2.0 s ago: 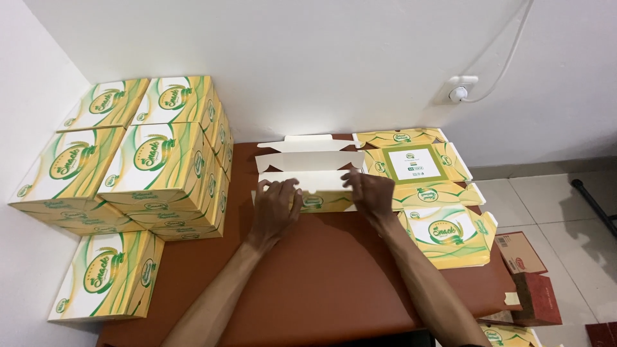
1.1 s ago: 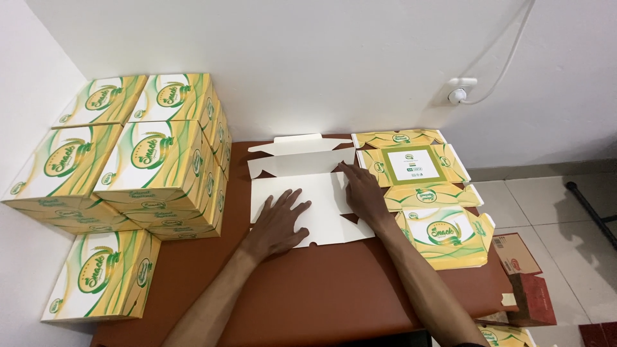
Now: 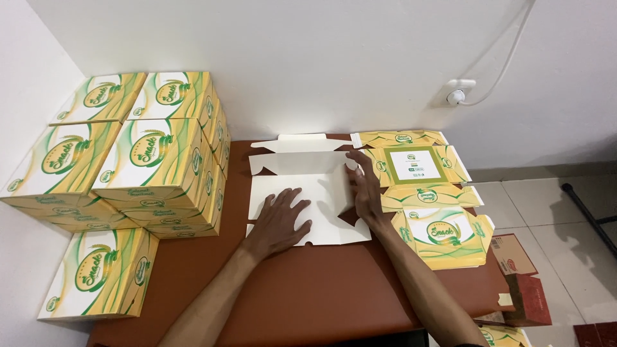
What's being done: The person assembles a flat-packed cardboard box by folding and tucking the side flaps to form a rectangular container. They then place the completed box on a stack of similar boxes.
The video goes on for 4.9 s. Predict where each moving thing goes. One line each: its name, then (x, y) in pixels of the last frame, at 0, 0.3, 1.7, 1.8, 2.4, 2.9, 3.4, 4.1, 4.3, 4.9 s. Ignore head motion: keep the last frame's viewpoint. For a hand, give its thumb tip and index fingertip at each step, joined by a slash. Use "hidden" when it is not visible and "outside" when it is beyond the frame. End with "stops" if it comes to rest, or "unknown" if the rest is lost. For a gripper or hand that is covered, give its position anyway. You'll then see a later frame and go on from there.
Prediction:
left hand: (309, 222)/(309, 206) (311, 221)/(309, 204) (308, 221)/(314, 202) (309, 221)/(315, 202) (296, 208)/(298, 184) (272, 189)/(270, 176) (263, 178)/(271, 168) (278, 185)/(278, 184) (280, 189)/(277, 192) (283, 219)/(276, 221)
right hand: (357, 170)/(345, 154) (334, 188)/(327, 171) (326, 207)/(323, 184) (326, 208)/(322, 185) (327, 209)/(322, 189) (318, 199)/(321, 186) (319, 199)/(319, 187) (320, 203)/(300, 202) stops

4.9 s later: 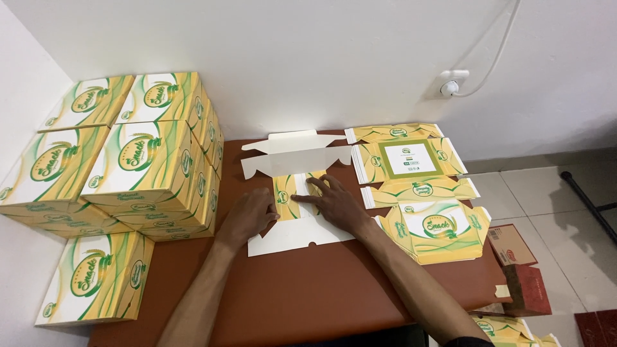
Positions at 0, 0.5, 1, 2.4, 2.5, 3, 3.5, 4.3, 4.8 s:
yellow and green snack box: (297, 191) (297, 191) (297, 198) (316, 179) (315, 175) (314, 169) (314, 169) (313, 168) (310, 166)
left hand: (279, 217)/(272, 219) (286, 212)/(275, 193) (264, 208)/(263, 186) (289, 209)/(290, 186) (281, 206)/(294, 191) (291, 199)/(291, 197) (294, 193)/(298, 181) (301, 197)/(307, 188) (293, 189)/(297, 187)
right hand: (317, 200)/(297, 200) (313, 192)/(304, 171) (332, 169)/(337, 162) (335, 194)/(325, 187) (335, 192)/(324, 184) (324, 188)/(312, 181) (315, 190)/(302, 177) (313, 196)/(306, 172) (333, 182)/(317, 172)

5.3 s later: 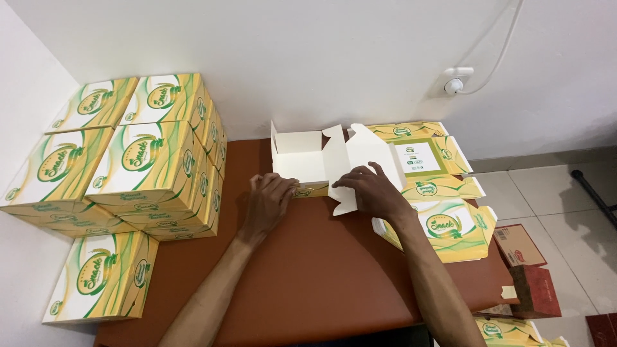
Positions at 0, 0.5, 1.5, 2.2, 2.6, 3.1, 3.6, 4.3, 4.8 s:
yellow and green snack box: (310, 166) (310, 166) (305, 165) (305, 166) (302, 181) (310, 183) (312, 182) (306, 171) (304, 169)
left hand: (294, 188)/(297, 182) (296, 191)/(299, 188) (299, 192)/(304, 186) (303, 194)/(301, 175) (295, 200)/(298, 182) (263, 192)/(283, 182) (280, 205)/(289, 194) (297, 197)/(300, 177) (304, 196)/(305, 176)
right hand: (360, 191)/(338, 188) (327, 183)/(324, 176) (317, 189)/(312, 181) (314, 190)/(311, 189) (318, 188)/(329, 198) (354, 177)/(341, 170) (363, 163)/(349, 160) (319, 197)/(323, 191) (318, 195)/(310, 183)

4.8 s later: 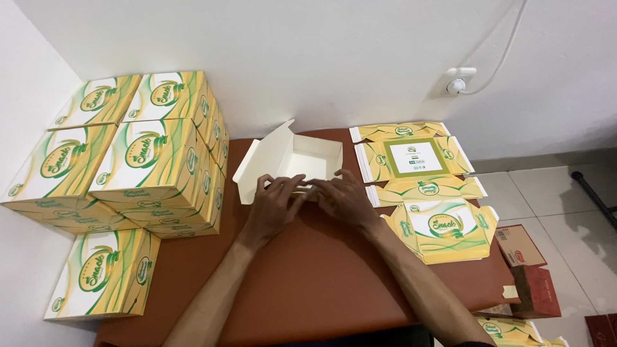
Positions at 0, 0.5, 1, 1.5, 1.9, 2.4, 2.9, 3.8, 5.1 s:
yellow and green snack box: (306, 168) (307, 165) (304, 165) (302, 166) (302, 166) (303, 166) (311, 186) (313, 190) (307, 179)
left hand: (306, 195)/(307, 174) (276, 190)/(291, 193) (291, 186)/(292, 185) (292, 183)/(289, 181) (298, 185)/(297, 181) (298, 186)/(301, 181) (282, 187)/(288, 193) (266, 172)/(259, 150) (272, 174)/(269, 156)
right hand: (319, 194)/(311, 182) (321, 185)/(322, 176) (318, 188)/(319, 179) (321, 190)/(321, 180) (316, 192)/(310, 180) (314, 192)/(312, 184) (328, 187)/(322, 178) (351, 163)/(349, 146) (341, 167)/(346, 152)

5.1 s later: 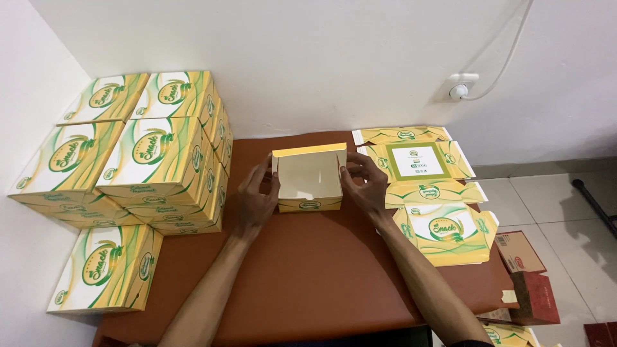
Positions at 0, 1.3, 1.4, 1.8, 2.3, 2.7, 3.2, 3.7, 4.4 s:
left hand: (275, 174)/(272, 156) (281, 191)/(282, 159) (278, 190)/(288, 163) (284, 188)/(296, 179) (284, 191)/(295, 182) (284, 192)/(294, 182) (284, 194)/(294, 185) (295, 202)/(306, 190) (294, 200)/(306, 189)
right hand: (343, 169)/(349, 154) (339, 192)/(334, 161) (343, 186)/(332, 167) (333, 182)/(325, 176) (329, 188)/(321, 181) (329, 188)/(321, 182) (331, 189)/(321, 182) (326, 199)/(315, 179) (325, 196)/(312, 184)

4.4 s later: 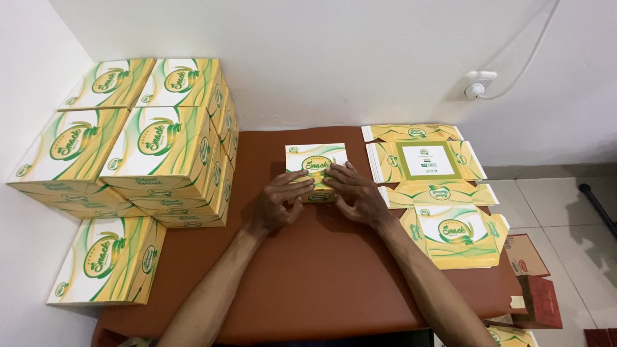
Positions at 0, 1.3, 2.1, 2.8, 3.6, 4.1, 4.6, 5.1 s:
yellow and green snack box: (317, 171) (318, 160) (109, 279) (86, 246) (73, 249) stops
left hand: (301, 197)/(314, 186) (322, 195)/(288, 142) (150, 319)/(33, 325) (136, 265)/(10, 284) (314, 191)/(310, 168) (310, 186)/(306, 178) (312, 183)/(303, 184) (311, 185)/(306, 179)
right hand: (333, 194)/(320, 181) (356, 181)/(368, 146) (337, 180)/(340, 149) (331, 186)/(333, 156) (366, 175)/(382, 161) (371, 172)/(386, 158) (380, 176)/(381, 153) (385, 158)/(382, 153)

